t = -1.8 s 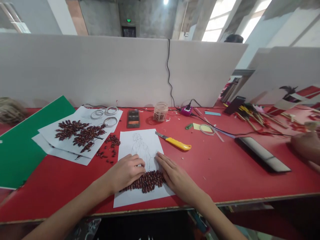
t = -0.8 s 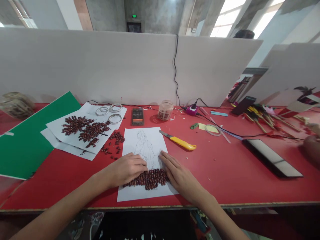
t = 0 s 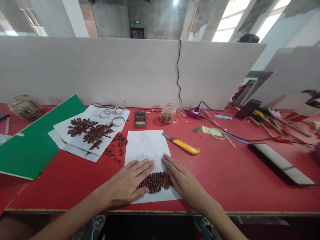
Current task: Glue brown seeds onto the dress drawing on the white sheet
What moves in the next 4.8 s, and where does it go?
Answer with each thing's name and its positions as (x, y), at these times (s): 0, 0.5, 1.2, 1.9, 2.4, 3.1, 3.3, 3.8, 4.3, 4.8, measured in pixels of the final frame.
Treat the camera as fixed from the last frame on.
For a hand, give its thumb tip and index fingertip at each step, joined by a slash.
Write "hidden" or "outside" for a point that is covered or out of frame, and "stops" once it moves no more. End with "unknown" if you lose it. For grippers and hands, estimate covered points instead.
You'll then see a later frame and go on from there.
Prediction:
brown seed: hidden hidden hidden (146, 145) (152, 147) (135, 132) (135, 132) (154, 134) (156, 153) (146, 166)
left hand: (149, 188)/(156, 167) (155, 190)/(161, 164) (136, 140)/(140, 140) (148, 141)/(147, 146) (153, 145)/(152, 144) (135, 132)/(136, 132) (136, 131)/(139, 133) (124, 135)/(128, 138) (130, 141)/(134, 144) (136, 175)/(144, 169)
right hand: (172, 172)/(161, 158) (167, 172)/(160, 157) (166, 140)/(160, 136) (160, 148)/(155, 142) (155, 149)/(152, 147) (136, 132)/(132, 131) (137, 131)/(133, 131) (157, 130)/(156, 132) (158, 152)/(155, 152) (150, 164)/(150, 168)

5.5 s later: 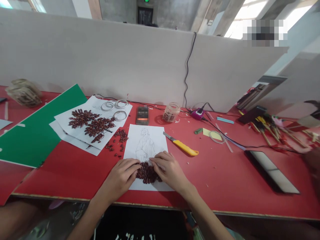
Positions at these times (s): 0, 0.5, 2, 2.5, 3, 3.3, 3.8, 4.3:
brown seed: hidden hidden hidden hidden hidden hidden (131, 130) (151, 145)
left hand: (134, 171)/(143, 166) (134, 171)/(143, 167) (120, 133)/(122, 134) (153, 152)/(155, 152) (114, 139)/(118, 136) (122, 131)/(126, 133) (132, 131)/(134, 130) (152, 145)/(150, 140)
right hand: (154, 162)/(148, 162) (150, 169)/(145, 165) (173, 165)/(168, 159) (160, 156)/(154, 147) (179, 149)/(174, 146) (167, 140)/(160, 139) (162, 142)/(156, 140) (152, 147)/(149, 144)

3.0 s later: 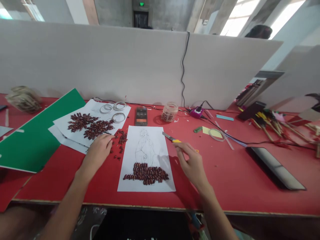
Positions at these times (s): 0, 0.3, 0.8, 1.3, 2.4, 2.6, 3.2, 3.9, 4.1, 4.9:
brown seed: hidden hidden (129, 131) (150, 145) (152, 155) (150, 159) (147, 164) stops
left hand: (113, 141)/(117, 138) (121, 133)/(125, 134) (130, 132)/(133, 131) (150, 145)/(149, 140) (144, 141)/(147, 142) (145, 144)/(148, 145) stops
right hand: (178, 148)/(172, 145) (165, 139)/(158, 138) (160, 142)/(154, 139) (151, 147)/(148, 144) (157, 155)/(152, 155) (152, 159)/(149, 160) (150, 162)/(146, 165) (151, 163)/(149, 166) (150, 162)/(149, 165) (156, 169)/(144, 167)

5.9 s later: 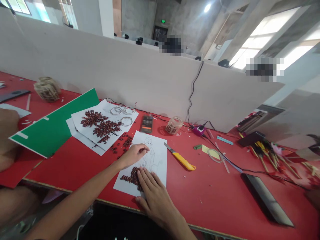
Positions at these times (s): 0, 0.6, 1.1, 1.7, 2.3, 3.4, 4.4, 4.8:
brown seed: hidden hidden hidden (153, 151) (151, 156) (148, 169) (147, 170) hidden
left hand: (147, 150)/(150, 152) (131, 141)/(136, 142) (110, 151)/(119, 149) (157, 152)/(155, 148) (153, 156)/(150, 153) (147, 144)/(147, 145) (146, 146)/(147, 147) (151, 153)/(154, 154)
right hand: (136, 198)/(137, 171) (130, 190)/(128, 167) (152, 175)/(150, 156) (155, 156)/(152, 150) (153, 158)/(150, 156) (149, 171)/(147, 169) (149, 180)/(146, 171) (165, 167)/(157, 158)

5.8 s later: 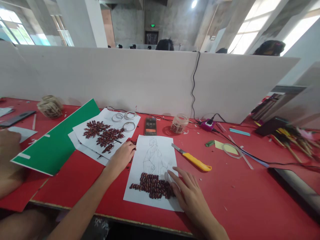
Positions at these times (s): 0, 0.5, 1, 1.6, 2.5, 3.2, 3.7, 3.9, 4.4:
brown seed: hidden (143, 152) (146, 155) (161, 150) (161, 156) (160, 157) (148, 174) stops
left hand: (134, 149)/(137, 149) (134, 149)/(138, 147) (147, 155)/(151, 155) (164, 152)/(162, 150) (164, 156)/(161, 157) (159, 153)/(158, 158) (144, 147)/(146, 150) (143, 147)/(145, 150) (147, 156)/(150, 148)
right hand: (176, 184)/(168, 173) (182, 192)/(175, 177) (173, 177)/(166, 162) (172, 163)/(166, 155) (163, 158)/(159, 157) (163, 157)/(161, 158) (150, 174)/(150, 172) (150, 173)/(150, 173) (149, 172)/(147, 174)

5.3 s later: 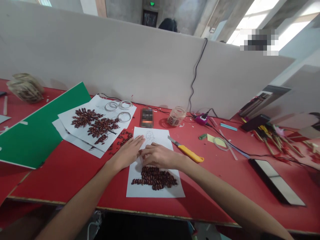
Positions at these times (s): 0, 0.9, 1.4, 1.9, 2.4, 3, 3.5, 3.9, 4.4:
brown seed: hidden hidden hidden (150, 138) (157, 147) (157, 149) (156, 150) (164, 163) (161, 168)
left hand: (139, 150)/(146, 140) (165, 152)/(166, 142) (122, 139)/(125, 141) (152, 138)/(150, 138) (157, 146)/(155, 142) (158, 149)/(155, 144) (159, 150)/(155, 144) (151, 138)/(151, 140) (149, 140)/(150, 140)
right hand: (146, 164)/(144, 168) (170, 154)/(165, 147) (168, 154)/(163, 148) (167, 145)/(161, 142) (158, 151)/(155, 144) (159, 150)/(155, 147) (157, 151)/(154, 148) (164, 164)/(162, 161) (161, 171)/(160, 168)

